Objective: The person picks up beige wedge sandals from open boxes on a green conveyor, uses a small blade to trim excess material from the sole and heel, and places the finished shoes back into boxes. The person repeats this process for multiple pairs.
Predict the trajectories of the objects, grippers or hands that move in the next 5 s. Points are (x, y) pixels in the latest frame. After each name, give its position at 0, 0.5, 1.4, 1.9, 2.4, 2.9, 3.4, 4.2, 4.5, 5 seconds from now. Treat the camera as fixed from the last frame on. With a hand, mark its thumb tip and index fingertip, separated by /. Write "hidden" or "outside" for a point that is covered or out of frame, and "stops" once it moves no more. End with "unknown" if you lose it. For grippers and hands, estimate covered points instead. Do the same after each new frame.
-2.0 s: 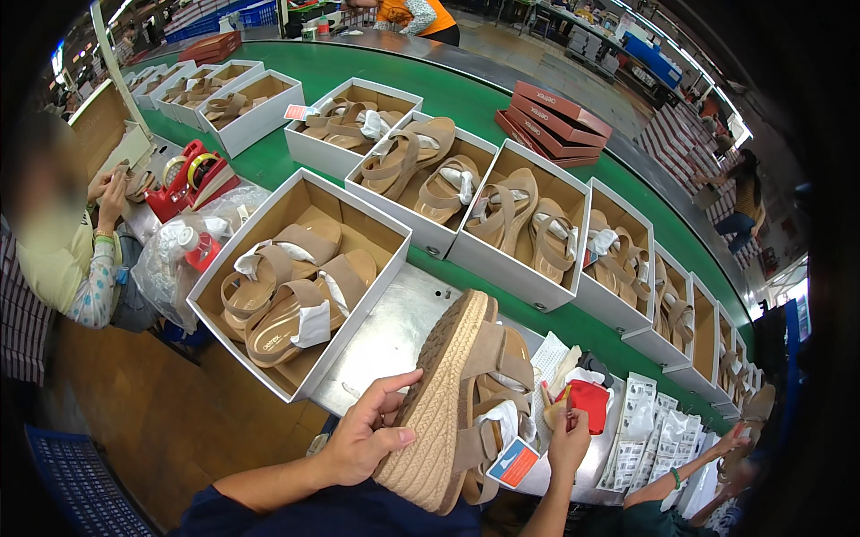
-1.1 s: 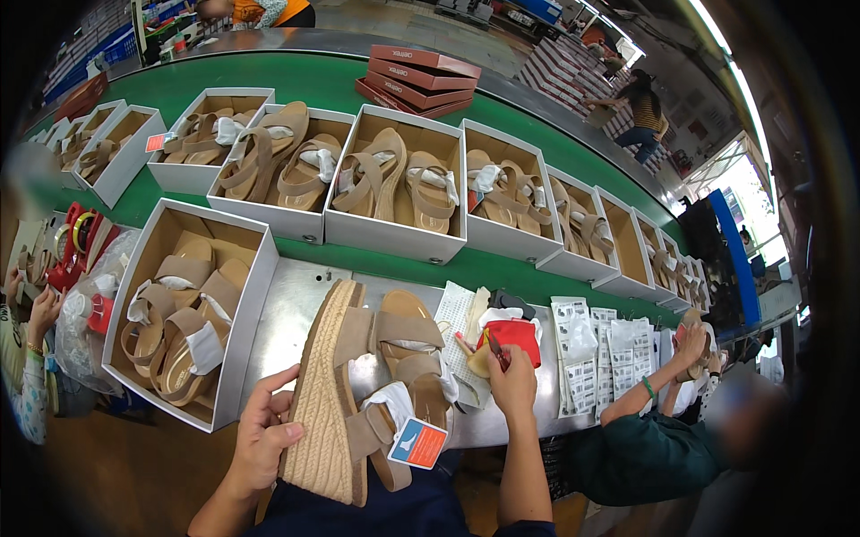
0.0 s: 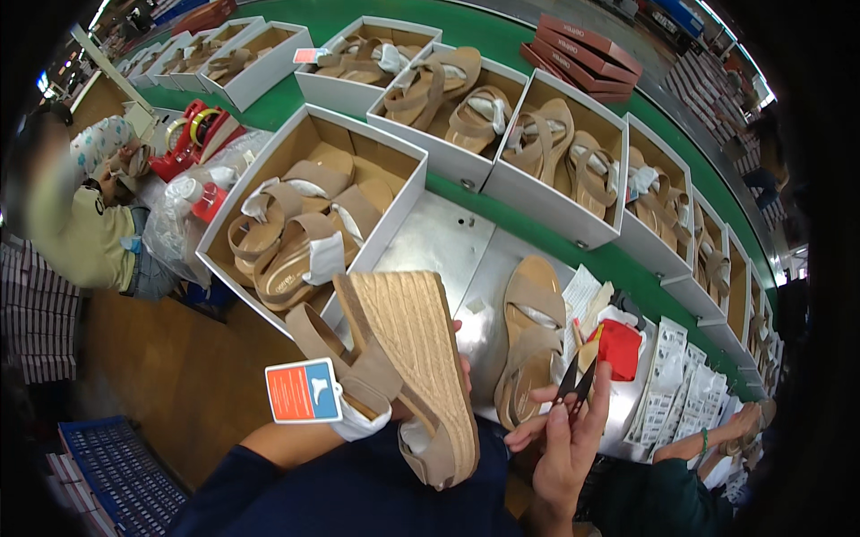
beige wedge sandal with hang tag: (403, 369) (398, 366) (387, 376) (392, 373) (390, 369) (394, 369) (391, 364) stops
dark red thread snips: (575, 391) (541, 451) (479, 509) (510, 481) (497, 476) (511, 470) (488, 471) (497, 457) (492, 456) (485, 452)
left hand: (374, 320)/(447, 318) (383, 314)/(448, 324) (368, 331)/(443, 333) (376, 333)/(446, 335) (376, 327)/(442, 331) (387, 320)/(444, 336) (382, 313)/(438, 331) (379, 319)/(433, 328) stops
right hand: (560, 415)/(577, 366) (513, 460)/(538, 406) (445, 475)/(443, 459) (459, 464)/(470, 451) (451, 457)/(469, 440) (464, 456)/(476, 436) (445, 447)/(460, 431) (448, 440)/(465, 422) (446, 438)/(458, 419) (443, 440)/(454, 416)

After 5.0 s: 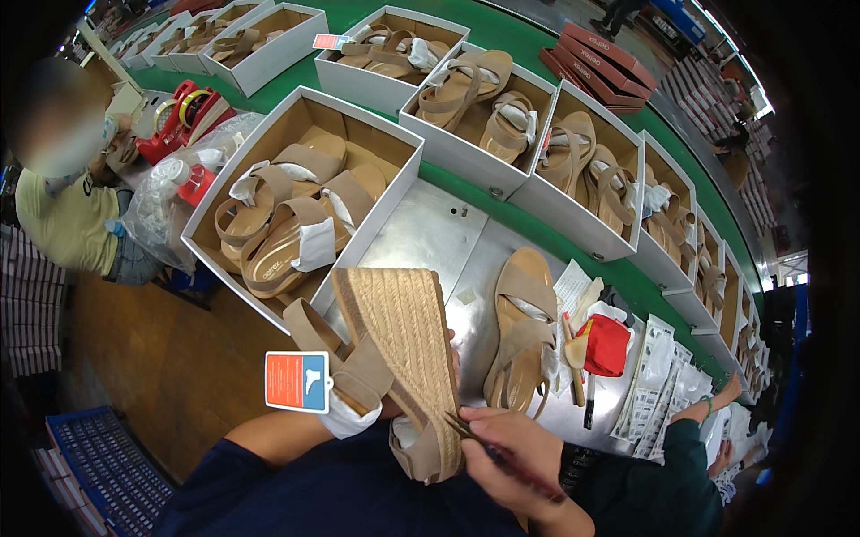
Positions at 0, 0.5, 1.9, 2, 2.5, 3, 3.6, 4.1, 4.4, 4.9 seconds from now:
beige wedge sandal with hang tag: (396, 365) (396, 360) (407, 357) (406, 359) (403, 360) (405, 363) (486, 255) (479, 238) (495, 247) (488, 249)
dark red thread snips: (505, 459) (516, 455) (520, 445) (518, 446) (505, 443) (502, 440) (565, 367) (561, 390) (573, 405) (563, 399)
left hand: (386, 315)/(441, 331) (389, 308)/(447, 325) (406, 321)/(448, 327) (409, 323)/(447, 328) (410, 322)/(447, 329) (401, 326)/(438, 334) (433, 244)/(450, 222) (488, 279)/(495, 245) (501, 303)/(501, 245) (493, 311)/(490, 251)
right hand: (462, 447)/(477, 427) (463, 443)/(480, 425) (473, 436)/(488, 413) (467, 433)/(485, 413) (456, 430)/(474, 410) (452, 426)/(468, 407) (564, 347)/(588, 313) (529, 369)/(579, 326) (543, 377)/(562, 356) (531, 372)/(560, 353)

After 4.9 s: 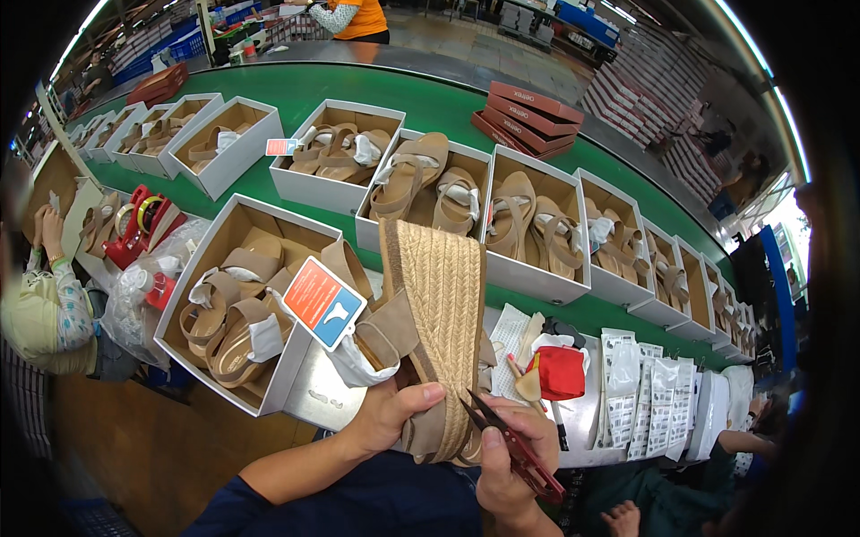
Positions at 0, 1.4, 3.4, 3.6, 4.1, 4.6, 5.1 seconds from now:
beige wedge sandal with hang tag: (427, 333) (413, 347) (389, 356) (388, 357) (370, 451) (378, 360) (385, 328)
beige wedge sandal without tag: (485, 362) (485, 362) (485, 362) (485, 362) (485, 362) (447, 372) (472, 342)
dark red thread snips: (513, 447) (503, 448) (469, 443) (450, 459) (519, 399) (515, 402) hidden
left hand: (437, 389)/(432, 330) (412, 412)/(411, 350) (386, 411)/(397, 358) (386, 412)/(392, 357) (331, 439)/(368, 391) (350, 380)/(355, 340) (377, 413)/(386, 370)
right hand: (481, 431)/(502, 411) (444, 438)/(457, 417) (418, 438)/(435, 421) (416, 437)/(428, 419) (495, 424)/(507, 408) (442, 407)/(456, 381) (456, 398)/(458, 373)

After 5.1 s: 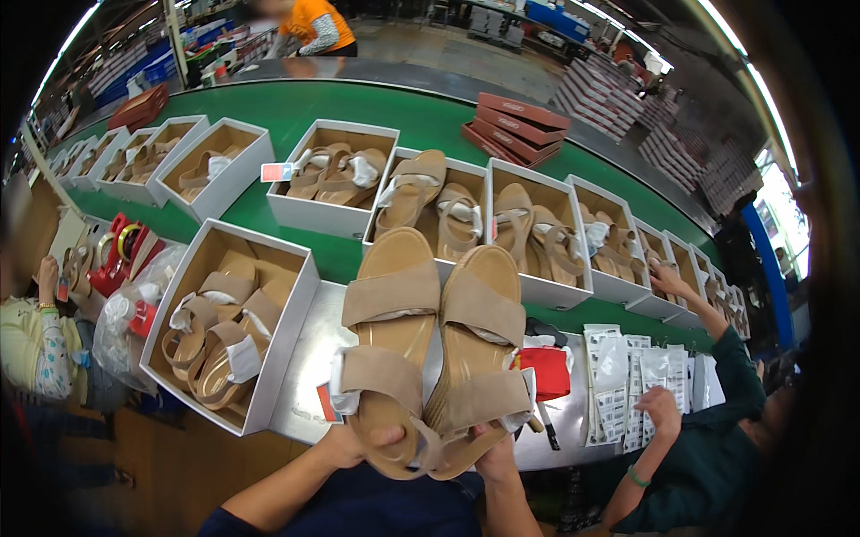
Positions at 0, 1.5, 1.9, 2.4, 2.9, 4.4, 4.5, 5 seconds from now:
beige wedge sandal with hang tag: (391, 349) (366, 336) (368, 346) (382, 351) (397, 353) (372, 353) stops
beige wedge sandal without tag: (477, 356) (492, 354) (507, 382) (494, 378) (457, 365) (470, 432) (441, 437) (406, 453)
small metal nippers: hidden hidden hidden hidden hidden (483, 406) (483, 406) (472, 392)
left hand: (392, 437)/(395, 391) (352, 395)/(326, 336) (326, 400)/(316, 356) (337, 395)/(353, 377) (378, 351)/(396, 352) (421, 391)/(419, 332) (424, 389)/(431, 332) (424, 374)/(435, 359)
right hand: (470, 414)/(468, 388) (489, 421)/(521, 370) (526, 428)/(554, 408) (478, 437)/(487, 407) (478, 361)/(444, 364) (460, 431)/(429, 413) (444, 438)/(415, 423) (471, 408)/(483, 405)

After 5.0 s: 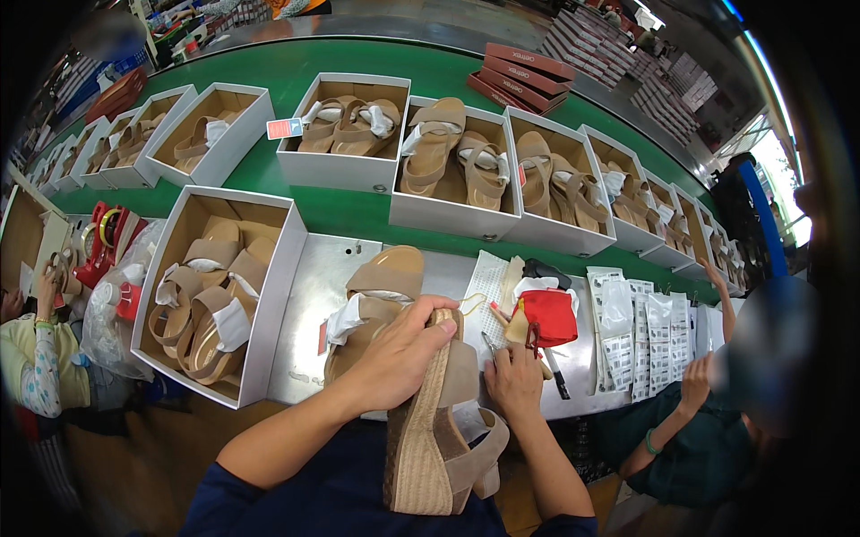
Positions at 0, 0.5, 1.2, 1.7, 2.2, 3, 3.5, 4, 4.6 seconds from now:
small metal nippers: (490, 345) (507, 381) (491, 395) (497, 393) (506, 413) (505, 408) (505, 404) (501, 406) (504, 420)
left hand: (443, 323)/(452, 307) (447, 330)/(449, 314) (444, 334)/(448, 314) (443, 339)/(446, 314) (459, 353)/(459, 321) (445, 350)/(446, 317) (462, 385)/(444, 316) stops
right hand: (489, 363)/(501, 360) (513, 388)/(527, 390) (486, 415)/(516, 420) (491, 411)/(523, 417) (498, 429)/(533, 438) (524, 402)/(550, 412) (495, 419)/(526, 427) (492, 421)/(524, 432) (504, 431)/(534, 436)

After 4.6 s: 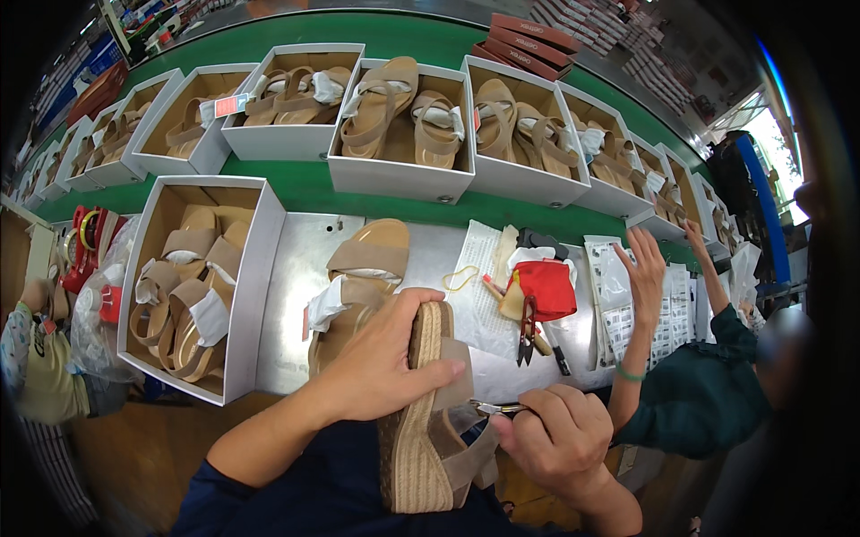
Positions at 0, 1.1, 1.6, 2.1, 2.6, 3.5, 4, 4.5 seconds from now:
beige wedge sandal without tag: (430, 411) (437, 411) (436, 410) (434, 411) (436, 411) (436, 412) (440, 409) (447, 407)
small metal nippers: (497, 408) (471, 421) (470, 416) (468, 418) (477, 418) (471, 421) (519, 372) (546, 339)
left hand: (457, 366)/(439, 292) (476, 341)/(460, 305) (477, 340)/(461, 307) (477, 343)/(462, 307) (476, 341)/(465, 306) (478, 343)/(467, 307) (477, 341)/(464, 303) (473, 352)/(455, 296)
right hand: (500, 417)/(534, 422) (466, 433)/(496, 440) (469, 427)/(497, 431) (467, 427)/(493, 437) (474, 429)/(503, 434) (471, 429)/(499, 440) (505, 431)/(531, 443) (547, 345)/(554, 347)

